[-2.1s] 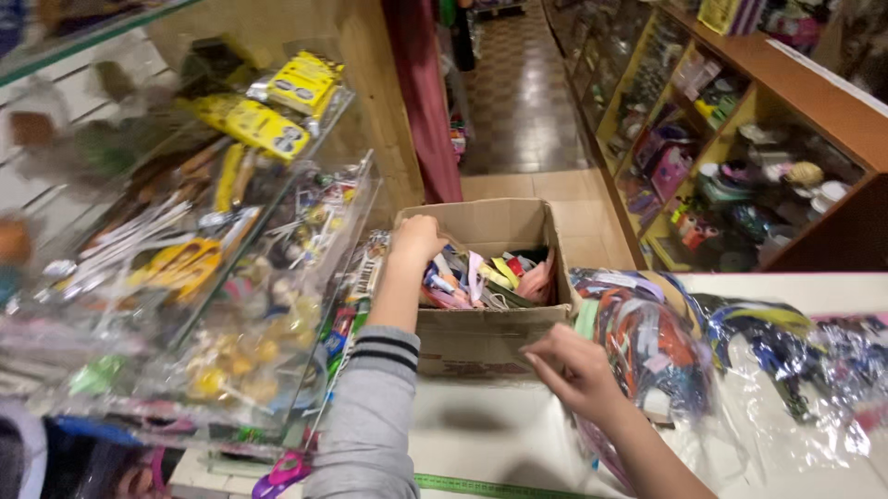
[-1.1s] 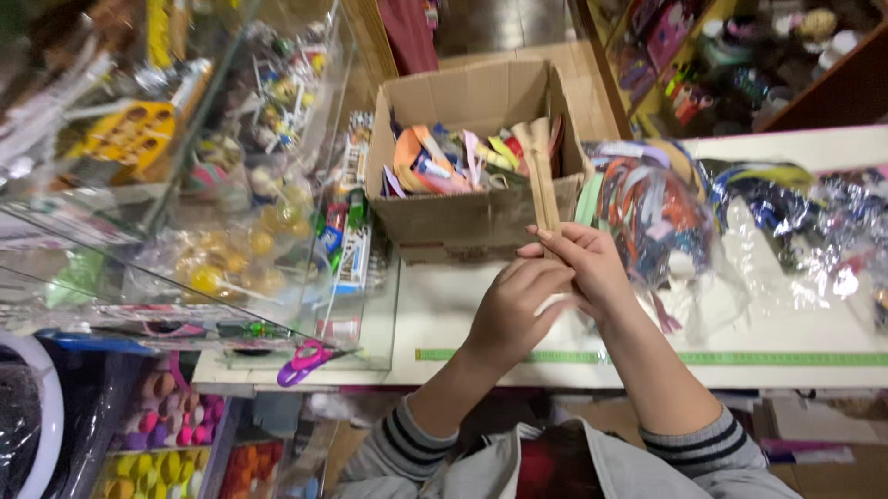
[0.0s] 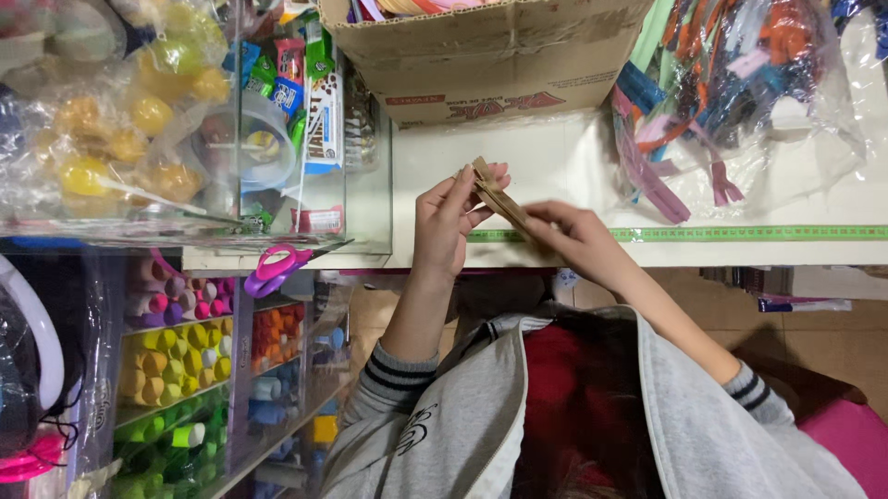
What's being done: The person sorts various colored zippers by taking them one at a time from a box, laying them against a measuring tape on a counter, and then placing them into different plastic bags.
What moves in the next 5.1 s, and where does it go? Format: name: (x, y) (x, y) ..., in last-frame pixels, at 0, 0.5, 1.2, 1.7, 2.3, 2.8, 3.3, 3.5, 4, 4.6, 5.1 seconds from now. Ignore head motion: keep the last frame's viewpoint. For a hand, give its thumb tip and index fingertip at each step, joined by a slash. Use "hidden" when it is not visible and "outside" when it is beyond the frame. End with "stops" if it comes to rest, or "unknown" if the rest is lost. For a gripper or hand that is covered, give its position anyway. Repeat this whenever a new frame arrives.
tan zipper: (511, 212) (533, 234) (535, 242) (494, 213) (486, 210) stops
left hand: (468, 169)/(492, 167) (504, 190)/(518, 219) (504, 197)/(506, 207) (477, 192)/(484, 201) (403, 241)/(392, 208) (405, 244)/(384, 205) (403, 245)/(386, 209) (406, 244)/(393, 212) (413, 241)/(408, 208) (413, 239)/(412, 212) (411, 241)/(412, 217)
right hand: (524, 224)/(514, 211) (499, 196)/(503, 217) (507, 219)/(503, 222) (503, 222)/(504, 213) (542, 205)/(531, 193) (549, 217)/(531, 208) (551, 222)/(538, 213) (553, 220)/(538, 211) (563, 217)/(546, 210) stops

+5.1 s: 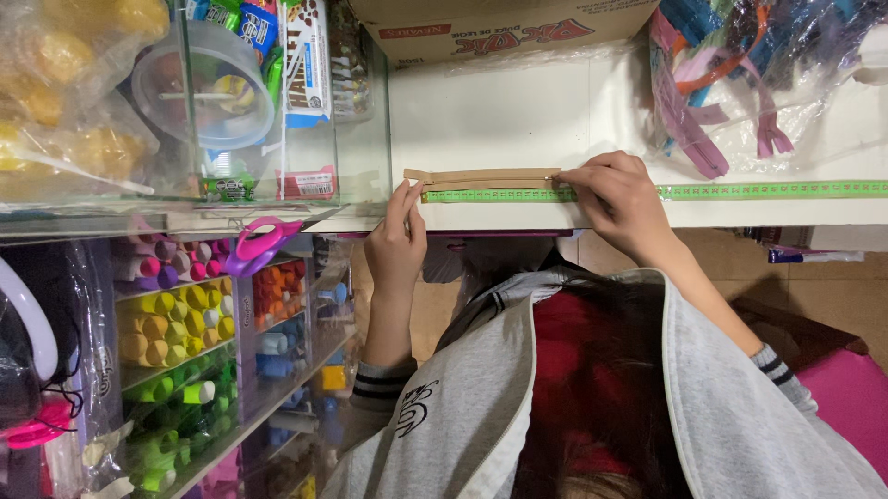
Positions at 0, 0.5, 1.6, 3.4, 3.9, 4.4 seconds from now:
tan zipper: (487, 177) (485, 178) (821, 256) hidden hidden hidden
left hand: (409, 210)/(409, 183) (409, 206)/(406, 180) (789, 295)/(800, 290) (752, 204)/(775, 188) (437, 130)/(448, 108) (485, 112)/(493, 82)
right hand: (579, 182)/(561, 179) (566, 178)/(554, 169) (787, 280)/(808, 279) outside (732, 79)/(749, 73) outside

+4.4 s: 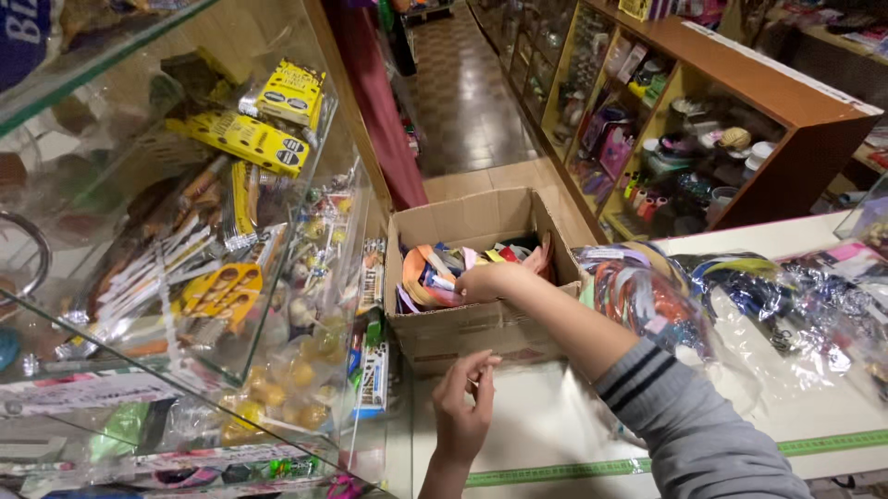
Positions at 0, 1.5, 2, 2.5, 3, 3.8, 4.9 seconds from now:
blue zipper: hidden (452, 249) (453, 282) (481, 375) (490, 417) (479, 443) (490, 447)
left hand: (486, 370)/(488, 356) (432, 265)/(437, 253) (430, 272)/(424, 252) (454, 355)/(432, 331) (457, 415)/(450, 410) (425, 463)/(437, 455) (434, 476)/(426, 442)
right hand: (466, 302)/(460, 298) (475, 226)/(473, 217) (474, 253)/(464, 235) (495, 386)/(490, 365) (539, 428)/(535, 423) (537, 445)/(520, 441) (555, 446)/(539, 432)

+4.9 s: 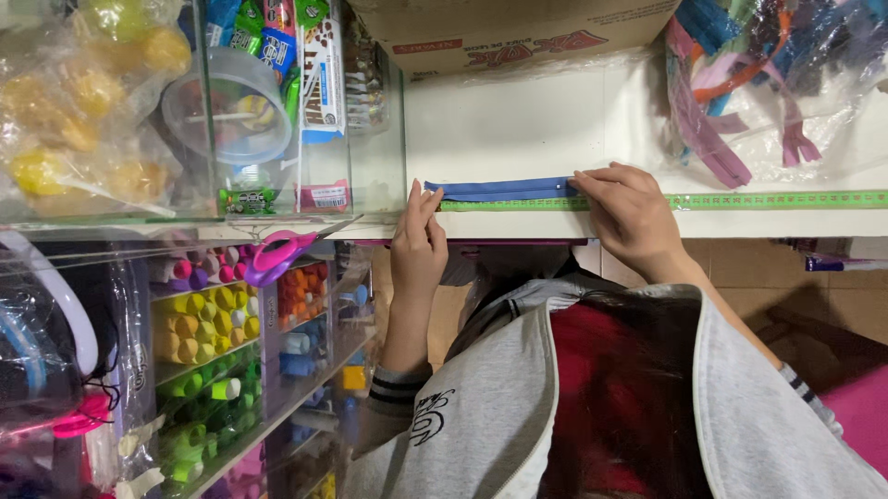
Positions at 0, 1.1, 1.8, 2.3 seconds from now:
blue zipper: (502, 190) (761, 260) outside outside
left hand: (429, 217)/(417, 180) (729, 264)/(735, 246) outside outside
right hand: (592, 193)/(574, 176) (742, 269)/(751, 268) outside outside

